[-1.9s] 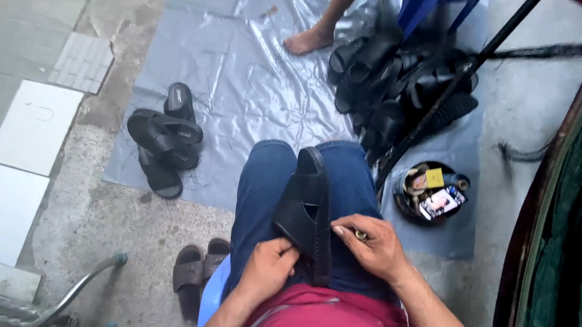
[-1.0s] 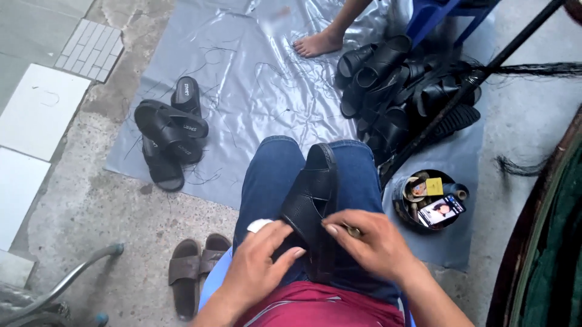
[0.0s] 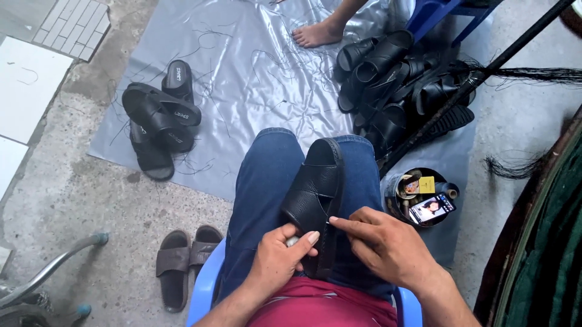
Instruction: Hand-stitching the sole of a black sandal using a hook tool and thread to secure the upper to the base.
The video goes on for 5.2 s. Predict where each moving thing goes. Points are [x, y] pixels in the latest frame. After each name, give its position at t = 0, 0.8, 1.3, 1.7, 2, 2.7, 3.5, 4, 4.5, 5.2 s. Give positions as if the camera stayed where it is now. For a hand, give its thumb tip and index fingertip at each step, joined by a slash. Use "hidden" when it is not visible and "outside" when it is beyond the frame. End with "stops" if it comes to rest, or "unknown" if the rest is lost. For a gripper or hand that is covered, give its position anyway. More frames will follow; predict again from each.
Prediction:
black cross-strap sandal: [316, 202] [321, 195] [328, 198] [321, 203] [318, 204] [319, 208] [329, 199] [340, 197] [325, 201] [325, 202]
stitching hook tool: [350, 228] [351, 230] [356, 230] [351, 227] [350, 226] [382, 224] [376, 238] [381, 237] [357, 237] [395, 218]
left hand: [315, 234]/[318, 236] [326, 241]/[320, 251] [305, 249]/[308, 246] [288, 255]/[293, 254] [298, 237]/[296, 230] [312, 246]/[305, 224] [348, 239]/[353, 225] [338, 235]/[343, 230] [338, 255]/[342, 248] [318, 257]/[320, 244]
right hand: [355, 237]/[330, 219] [344, 241]/[336, 222] [348, 234]/[341, 225] [342, 230]/[333, 223] [339, 231]/[331, 222] [391, 242]/[362, 211] [389, 252]/[357, 225] [359, 233]/[356, 222] [346, 238]/[347, 228] [393, 222]/[395, 203]

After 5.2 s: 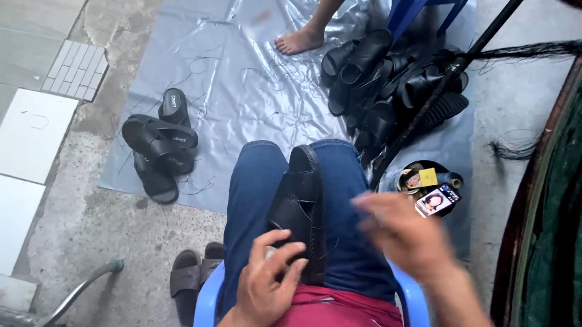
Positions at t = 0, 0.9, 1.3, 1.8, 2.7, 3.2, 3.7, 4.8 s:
stitching hook tool: [382, 216] [343, 229] [344, 230] [347, 262] [331, 228] stops
left hand: [300, 262]/[300, 249] [288, 255]/[291, 241] [290, 250]/[295, 262] [222, 253]/[222, 237] [301, 240]/[301, 243] [301, 240]/[302, 244] [310, 242]/[302, 259] [295, 253]/[298, 255]
right hand: [380, 220]/[380, 201] [321, 230]/[318, 226] [320, 228]/[318, 224] [329, 275]/[326, 255] [337, 234]/[313, 222] [339, 235]/[313, 222] [332, 236]/[317, 222] [325, 235]/[318, 226]

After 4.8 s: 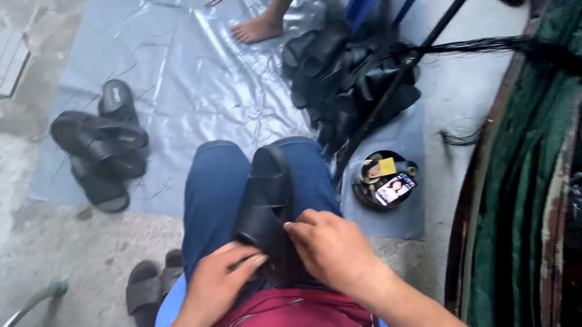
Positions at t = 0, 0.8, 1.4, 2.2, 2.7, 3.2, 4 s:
stitching hook tool: [302, 233] [299, 232] [315, 222] [315, 244] [324, 233] [348, 210] [317, 228]
left hand: [263, 260]/[266, 262] [255, 253]/[244, 251] [253, 255]/[245, 258] [276, 248]/[278, 241] [277, 265]/[278, 260] [263, 271]/[256, 261] [207, 257]/[223, 239]
right hand: [293, 239]/[285, 229] [291, 239]/[282, 231] [323, 238]/[297, 216] [288, 250]/[284, 246] [312, 241]/[311, 242] [340, 219]/[336, 195] [297, 231]/[297, 232]

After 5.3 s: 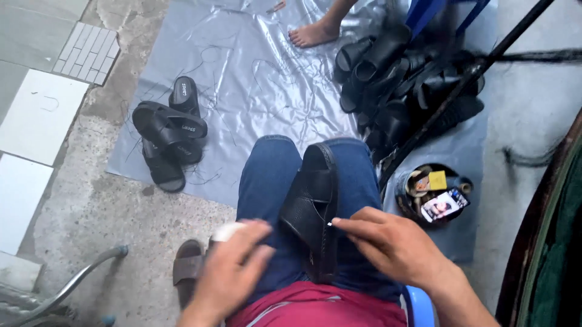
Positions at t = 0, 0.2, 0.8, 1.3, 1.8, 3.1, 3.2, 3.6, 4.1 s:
stitching hook tool: [350, 230] [347, 231] [348, 230] [349, 231] [348, 230] [345, 226] [344, 225] [384, 212] [356, 229]
left hand: [265, 250]/[266, 230] [308, 261]/[304, 238] [318, 243]/[317, 241] [322, 247]/[328, 245] [316, 248]/[313, 249] [305, 247]/[295, 247] [304, 247]/[293, 251] [297, 242]/[288, 227] [330, 229]/[332, 224]
right hand: [354, 239]/[333, 221] [352, 239]/[329, 223] [353, 236]/[329, 223] [347, 240]/[332, 224] [340, 229]/[343, 229] [334, 230]/[331, 224] [333, 231]/[329, 224] [386, 224]/[362, 200] [345, 240]/[336, 216]

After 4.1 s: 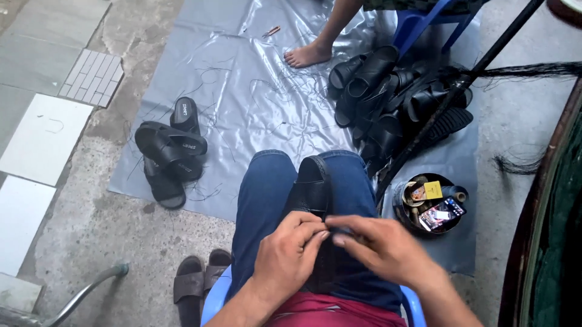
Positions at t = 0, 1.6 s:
black cross-strap sandal: [310, 209] [307, 224]
left hand: [325, 235]/[327, 230] [197, 269]/[220, 276]
right hand: [340, 245]/[331, 222] [335, 237]/[333, 234]

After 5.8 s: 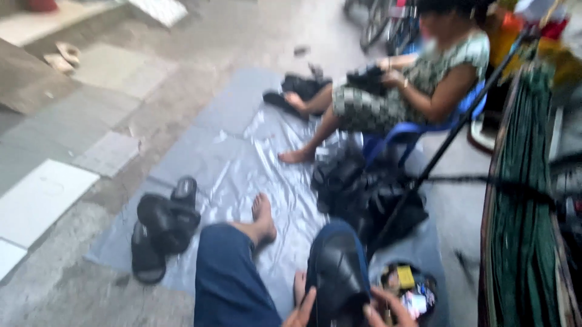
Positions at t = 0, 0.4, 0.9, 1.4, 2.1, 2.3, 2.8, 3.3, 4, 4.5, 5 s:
black cross-strap sandal: [338, 277] [338, 294] [388, 315] [396, 324] [326, 283] [306, 285] [308, 283] [310, 279] [312, 280] [311, 279] [309, 276]
stitching hook tool: [387, 313] [389, 313] outside outside outside [338, 325] [343, 320] [353, 302] [359, 306] [366, 288] [345, 279]
left hand: outside/[312, 288] [325, 326]/[313, 284] [373, 322]/[362, 289] outside/[375, 296] [307, 323]/[300, 282] outside/[294, 312] [262, 309]/[266, 303] [300, 319]/[296, 325] [202, 318]/[203, 307] [305, 314]/[291, 303] [323, 306]/[309, 310]
right hand: [368, 309]/[375, 290] [372, 305]/[374, 288] outside/[422, 319] outside outside/[352, 287] [316, 324]/[330, 287] [321, 323]/[331, 286] [340, 299]/[334, 294] [345, 303]/[340, 305] [370, 296]/[353, 282] [349, 285]/[333, 276]

